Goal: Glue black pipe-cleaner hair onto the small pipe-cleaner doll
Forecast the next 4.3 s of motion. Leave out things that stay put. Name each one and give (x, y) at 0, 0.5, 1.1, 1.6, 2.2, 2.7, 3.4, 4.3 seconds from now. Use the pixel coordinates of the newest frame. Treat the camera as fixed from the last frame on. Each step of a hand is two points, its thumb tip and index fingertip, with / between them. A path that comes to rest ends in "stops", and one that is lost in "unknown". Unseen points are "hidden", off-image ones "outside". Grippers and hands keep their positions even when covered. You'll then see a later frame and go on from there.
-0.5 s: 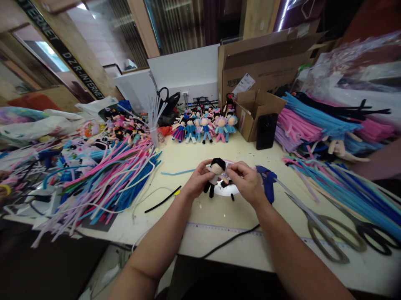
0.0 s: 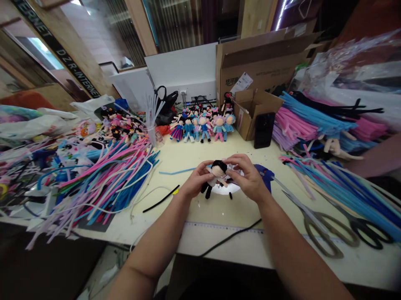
right hand: (229, 170)/(225, 163) (226, 175)/(221, 166) (223, 179)/(222, 168) (221, 184)/(222, 168) (223, 183)/(223, 170) (235, 166)/(231, 158) (237, 162)/(237, 163) (232, 167)/(230, 167)

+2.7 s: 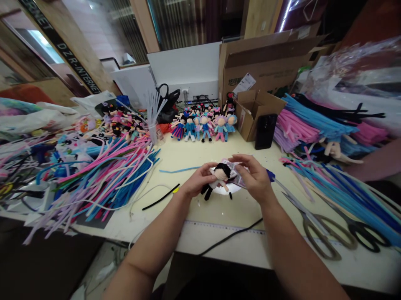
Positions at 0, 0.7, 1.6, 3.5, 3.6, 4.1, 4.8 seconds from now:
small pipe-cleaner doll with black hair and white shirt: (215, 180) (218, 179) (217, 177) (209, 170) stops
blue hot glue gun: (270, 175) (270, 175) (270, 175) hidden (275, 168) (241, 166) (243, 168)
left hand: (218, 177)/(219, 166) (222, 179)/(222, 167) (220, 175)/(218, 163) (211, 164)/(213, 156) (210, 162)/(212, 154) (207, 162)/(210, 156) (209, 163)/(213, 159)
right hand: (237, 166)/(233, 158) (239, 162)/(239, 163) (233, 167)/(232, 167) unknown

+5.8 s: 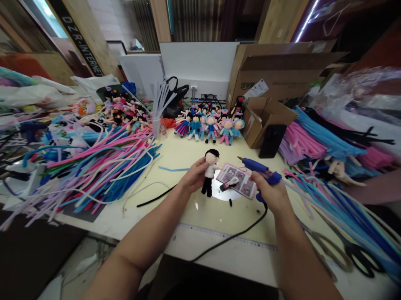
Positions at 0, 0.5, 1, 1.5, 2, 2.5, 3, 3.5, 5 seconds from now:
small pipe-cleaner doll with black hair and white shirt: (210, 172) (213, 176) (210, 174) (209, 174) (209, 174) (210, 170) (212, 174) (212, 174) (219, 176)
blue hot glue gun: (261, 172) (265, 184) (266, 187) stops
red, black and white lighter: (229, 183) (229, 183) (229, 183) (227, 185) (226, 201) (226, 179) (235, 172) (235, 172) (237, 177)
left hand: (211, 163)/(215, 160) (214, 168)/(217, 162) (213, 166)/(216, 162) (211, 166)/(214, 161) (210, 167)/(214, 161) (210, 167)/(210, 156) (212, 169)/(213, 159) (212, 169)/(213, 159) (220, 175)/(218, 162)
right hand: (252, 174)/(250, 176) (256, 184)/(257, 181) (256, 203)/(258, 212) (234, 186)/(230, 184) (230, 198)/(226, 195) (227, 185)/(225, 181) (231, 174)/(227, 170) (232, 174)/(228, 174) (229, 175)/(233, 173)

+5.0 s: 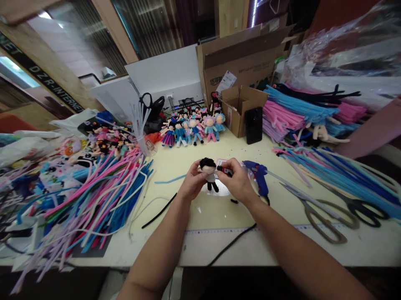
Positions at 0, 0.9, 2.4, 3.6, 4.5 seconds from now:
small pipe-cleaner doll with black hair and white shirt: (209, 175) (210, 175) (210, 180) (211, 185) (209, 177)
red, black and white lighter: (225, 171) (225, 170) (230, 199) stops
left hand: (209, 174)/(206, 162) (209, 175)/(205, 162) (212, 178)/(213, 166) (214, 182)/(217, 171) (212, 174)/(206, 159)
right hand: (217, 171)/(222, 168) (219, 172)/(223, 169) (225, 167)/(224, 166) (224, 175)/(223, 172) (216, 178)/(218, 176)

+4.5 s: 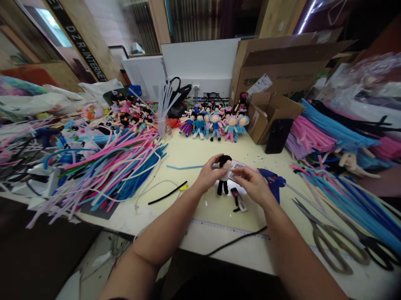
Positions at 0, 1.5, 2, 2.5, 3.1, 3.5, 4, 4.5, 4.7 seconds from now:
small pipe-cleaner doll with black hair and white shirt: (224, 173) (229, 171) (228, 171) (221, 164) (220, 170) (214, 166) (210, 164) (213, 167) (217, 170)
red, black and white lighter: (239, 199) (239, 199) (239, 199) (240, 201) (228, 183) (227, 187) (236, 198) stops
short black pipe-cleaner piece: hidden hidden hidden hidden hidden (228, 177) (236, 187) (244, 197) (244, 197)
left hand: (228, 172)/(224, 156) (222, 162)/(225, 155) (226, 168)/(225, 155) (220, 158)/(221, 152) (221, 166)/(222, 157) (213, 161)/(216, 154) (210, 159)/(213, 152) (212, 161)/(215, 155) (215, 165)/(218, 157)
right hand: (232, 176)/(233, 175) (227, 179)/(233, 175) (236, 174)/(235, 172) (241, 198)/(235, 198) (236, 181)/(234, 184) (233, 182)/(229, 180) (242, 185)/(242, 187) (275, 200)/(276, 196) (264, 186)/(269, 182)

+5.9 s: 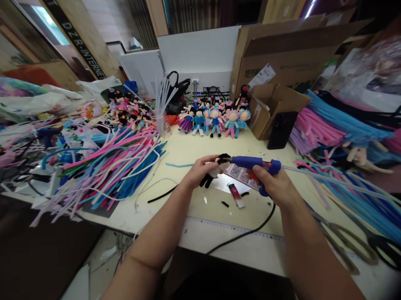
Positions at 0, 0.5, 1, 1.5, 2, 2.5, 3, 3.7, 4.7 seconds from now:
blue hot glue gun: (256, 166) (254, 166) (254, 166) (256, 165) (257, 164) (257, 164) (269, 165) (284, 183) (284, 183)
short black pipe-cleaner piece: (245, 193) (245, 193) (245, 193) (245, 193) (245, 193) (245, 193) (245, 193) (245, 193) (244, 185)
left hand: (219, 164)/(223, 158) (218, 165)/(223, 157) (219, 165)/(223, 157) (218, 165)/(222, 157) (218, 164)/(221, 156) (218, 164)/(221, 156) (210, 158)/(216, 156) (214, 163)/(220, 159) (214, 161)/(217, 153)
right hand: (251, 165)/(247, 172) (248, 166)/(247, 172) (249, 167)/(248, 173) (249, 165)/(247, 169) (250, 165)/(250, 170) (248, 166)/(250, 171) (263, 166)/(260, 168) (276, 185)/(280, 188) (247, 184)/(244, 187)

